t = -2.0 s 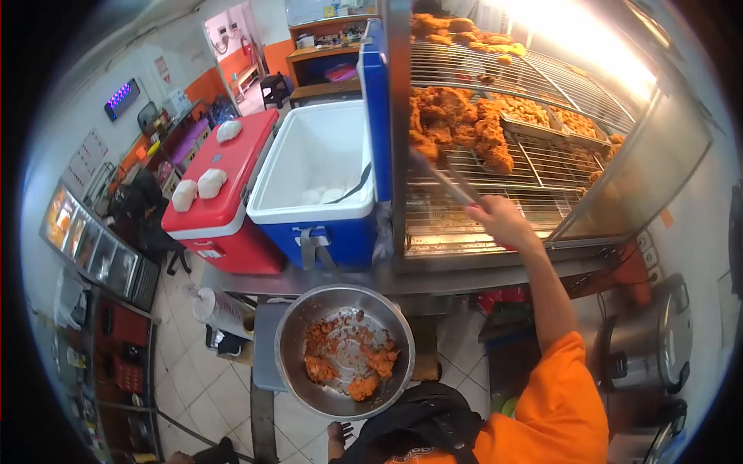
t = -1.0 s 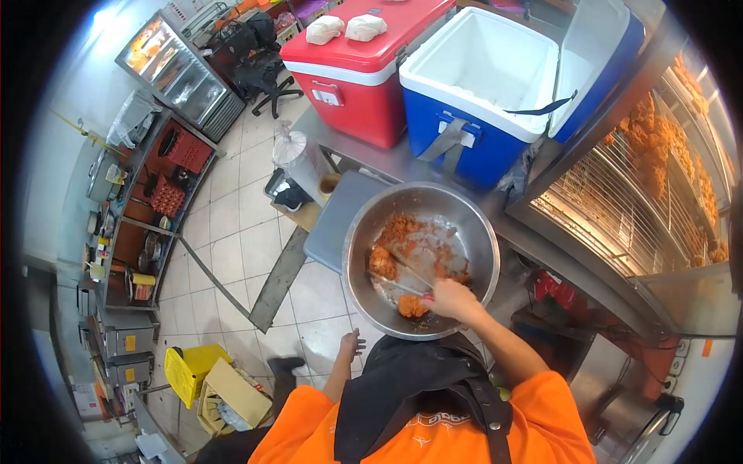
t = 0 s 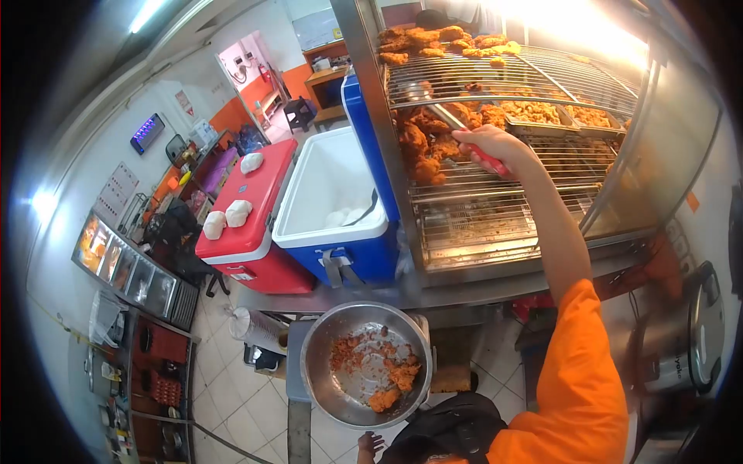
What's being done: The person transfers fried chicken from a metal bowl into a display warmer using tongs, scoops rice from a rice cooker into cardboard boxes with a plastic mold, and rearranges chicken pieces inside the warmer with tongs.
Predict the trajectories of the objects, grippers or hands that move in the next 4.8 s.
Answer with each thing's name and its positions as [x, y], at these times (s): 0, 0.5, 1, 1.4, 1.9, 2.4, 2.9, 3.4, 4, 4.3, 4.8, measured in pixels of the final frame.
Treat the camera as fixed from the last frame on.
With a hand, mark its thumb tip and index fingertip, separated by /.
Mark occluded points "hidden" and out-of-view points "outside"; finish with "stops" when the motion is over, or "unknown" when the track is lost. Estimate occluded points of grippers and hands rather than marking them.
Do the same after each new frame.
metal tongs with red handle: [455, 125] [507, 185] [414, 378] [407, 352] [411, 365] [396, 371] [378, 364] [382, 363] [511, 159] [517, 127] [472, 255]
fried chicken piece: [403, 375] [403, 375] [399, 370] [390, 364] [371, 374] [373, 376] [352, 363] [351, 347] [480, 118] [480, 110] hidden
left hand: [369, 431]/[371, 432] [373, 446]/[382, 451] [361, 441]/[367, 446] [362, 458]/[370, 461] [365, 447]/[372, 451] [366, 451]/[374, 455] [369, 446]/[376, 451] [367, 448]/[374, 451] [365, 421]/[372, 427] [372, 422]/[379, 429] [370, 438]/[378, 443]
right hand: [456, 133]/[470, 152] [530, 210]/[537, 220] [429, 386]/[439, 370] [429, 358]/[439, 336] [426, 371]/[444, 358] [419, 373]/[420, 357] [404, 367]/[406, 350] [408, 380]/[415, 368] [527, 185]/[533, 191] [525, 142]/[541, 153] [513, 284]/[520, 275]

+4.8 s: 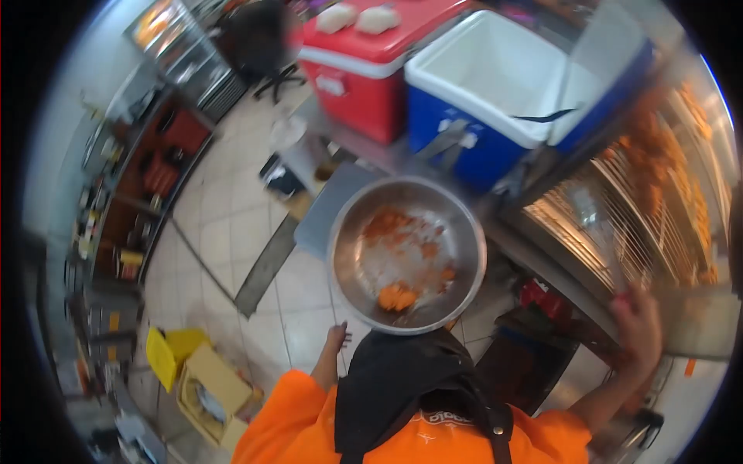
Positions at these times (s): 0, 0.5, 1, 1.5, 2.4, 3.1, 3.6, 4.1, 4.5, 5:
metal tongs with red handle: [604, 246] [411, 297] [595, 259] [661, 125] [422, 287] [405, 256] [405, 256] [405, 256] [398, 251] [522, 299]
fried chicken piece: [397, 297] [399, 286] [588, 192] [645, 78] hidden hidden hidden hidden hidden hidden
left hand: [345, 321]/[346, 329] [331, 334]/[335, 341] [340, 323]/[343, 333] [361, 301]/[361, 311] [341, 327]/[342, 334] [311, 350]/[316, 355] [310, 315]/[313, 321] [294, 288]/[296, 292] [223, 410]/[216, 396] [260, 438]/[270, 438]
right hand: [615, 300]/[621, 296] [436, 313]/[446, 302] [593, 291]/[585, 295] [660, 132]/[652, 142] [442, 307]/[448, 303] [405, 229]/[408, 214] [339, 445]/[308, 408] [368, 323]/[367, 280] [425, 271]/[430, 262] [506, 336]/[511, 334]

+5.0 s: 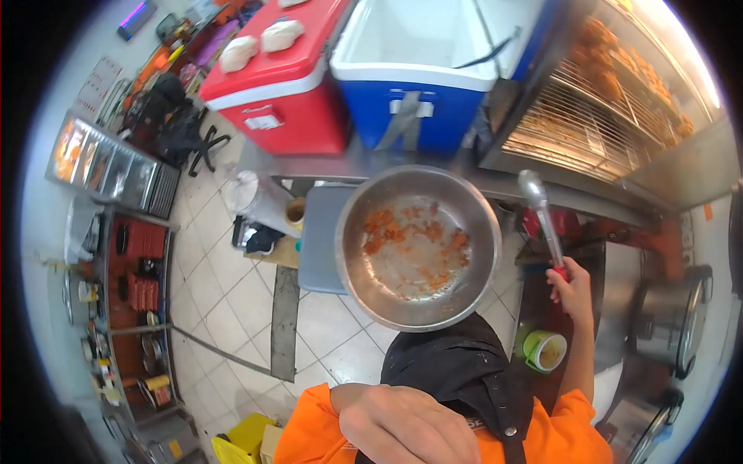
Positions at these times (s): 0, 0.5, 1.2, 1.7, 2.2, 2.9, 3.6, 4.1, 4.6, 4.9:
metal tongs with red handle: [548, 232] [653, 279] [680, 223] [681, 224] [675, 226] [664, 217] [655, 208] [660, 214] [488, 62] [496, 35]
sliding glass warmer door: [685, 168] [685, 168] [685, 168] [685, 168] [687, 110] [633, 73] [575, 48] [616, 60] stops
brown cardboard food box: hidden hidden hidden hidden hidden hidden [405, 135] [405, 135] [411, 134] [407, 114]
brown cardboard food box: hidden hidden hidden hidden hidden hidden [487, 97] [487, 97] [485, 112] [567, 298]
left hand: outside [692, 380]/[696, 373] [730, 265]/[731, 263] [646, 239]/[644, 233] [641, 233]/[640, 227] [623, 226]/[620, 219] [561, 239]/[556, 234] [459, 264]/[443, 267] [447, 169]/[381, 176] [446, 130]/[368, 144]
right hand: [550, 273]/[552, 268] [642, 290]/[636, 294] [670, 228]/[669, 230] [674, 234]/[675, 233] [668, 236]/[670, 234] [658, 233]/[661, 227] [652, 228]/[652, 220] [639, 233]/[640, 224] [491, 95]/[492, 91] [510, 97]/[512, 97]

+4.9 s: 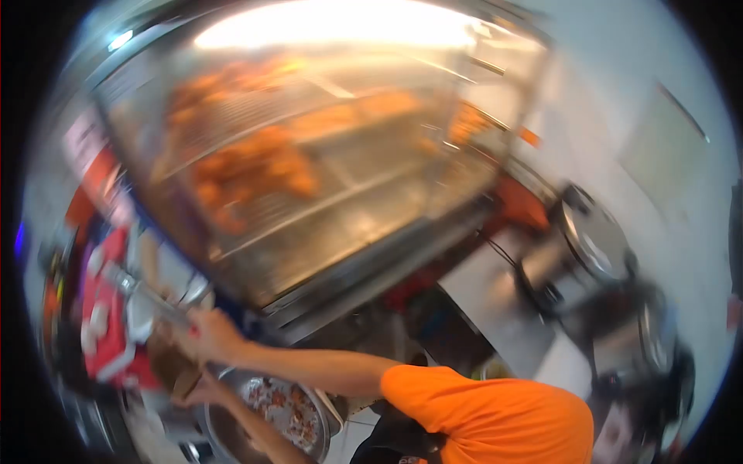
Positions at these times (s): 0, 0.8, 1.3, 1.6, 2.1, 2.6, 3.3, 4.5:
metal tongs with red handle: [154, 300] [594, 421] [556, 386] [553, 357] [579, 376] stops
brown cardboard food box: [174, 362] [481, 344] [522, 365] [492, 356] [554, 367] [604, 409] [613, 412] [609, 417]
brown cardboard food box: [347, 420] [581, 421] [615, 425] stops
left hand: [200, 355]/[171, 392] [474, 368]/[453, 335] [517, 389]/[505, 359] [494, 380]/[471, 354] [542, 388]/[538, 355] [595, 429]/[600, 405] [606, 431]/[608, 411] [603, 435]/[603, 413]
right hand: [189, 333]/[194, 326] [575, 429]/[581, 430] [550, 410]/[558, 403] [548, 383]/[554, 374] [615, 408]/[617, 407] [686, 353]/[685, 359] unknown

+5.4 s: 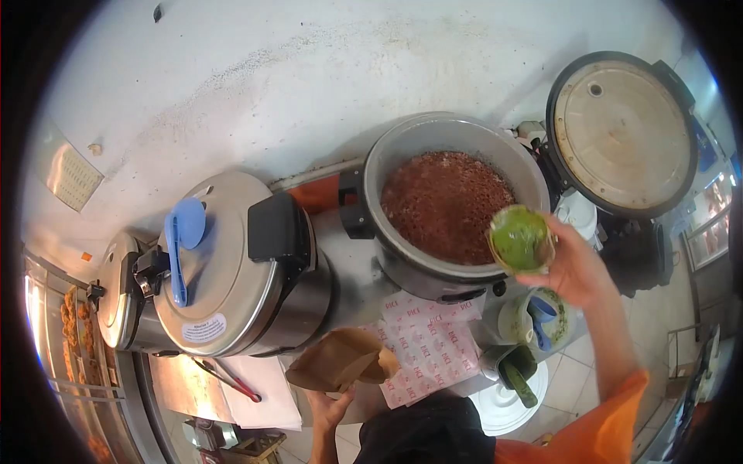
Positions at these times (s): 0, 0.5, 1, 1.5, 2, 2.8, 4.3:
brown cardboard food box: [334, 361] [381, 347] [384, 402] [384, 399] [385, 392] [367, 360] [415, 264]
green plastic rice mold: [520, 240] [453, 179] [446, 206] [444, 236] [453, 199] [461, 238] [489, 152]
left hand: [353, 390]/[324, 363] [372, 381]/[350, 334] [344, 423]/[383, 374] [349, 425]/[384, 374] [351, 422]/[379, 369] [346, 393]/[349, 336] [414, 315]/[364, 252]
right hand: [550, 224]/[528, 216] [463, 200]/[452, 175] [463, 225]/[444, 206] [465, 250]/[443, 239] [473, 219]/[452, 195] [475, 232]/[457, 227] [518, 146]/[501, 143]

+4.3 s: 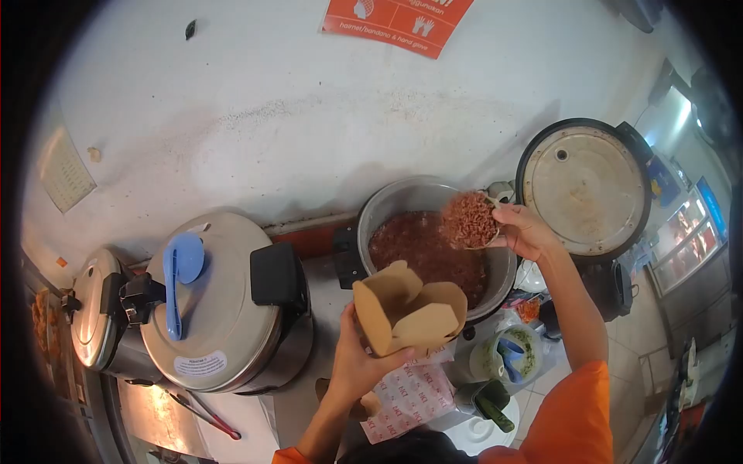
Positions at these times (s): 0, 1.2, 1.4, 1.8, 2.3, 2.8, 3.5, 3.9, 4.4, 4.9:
brown cardboard food box: [406, 311] [361, 366] [302, 419] [285, 413] stops
brown cardboard food box: [362, 405] [362, 405] [362, 405] [362, 405] [346, 398] [355, 388] [379, 366] [353, 378] [353, 364] [410, 297]
green plastic rice mold: [471, 220] [465, 220] [474, 226] [482, 231] [443, 241] [419, 242] [412, 287] [418, 289] [443, 282] [475, 214]
left hand: [409, 353]/[363, 301] [372, 400]/[308, 364] [327, 440]/[276, 416] [321, 441]/[269, 428] [374, 414]/[319, 402] [368, 400]/[327, 393] [392, 386]/[353, 356] [370, 400]/[330, 374] [372, 395]/[327, 355] [418, 347]/[373, 298]
right hand: [494, 214]/[479, 210] [504, 231]/[487, 213] [505, 229]/[490, 219] [502, 234]/[498, 224] [454, 253]/[455, 220] [429, 258]/[420, 231] [428, 296]/[410, 282] [433, 292]/[416, 280] [453, 270]/[442, 271] [497, 210]/[485, 209]

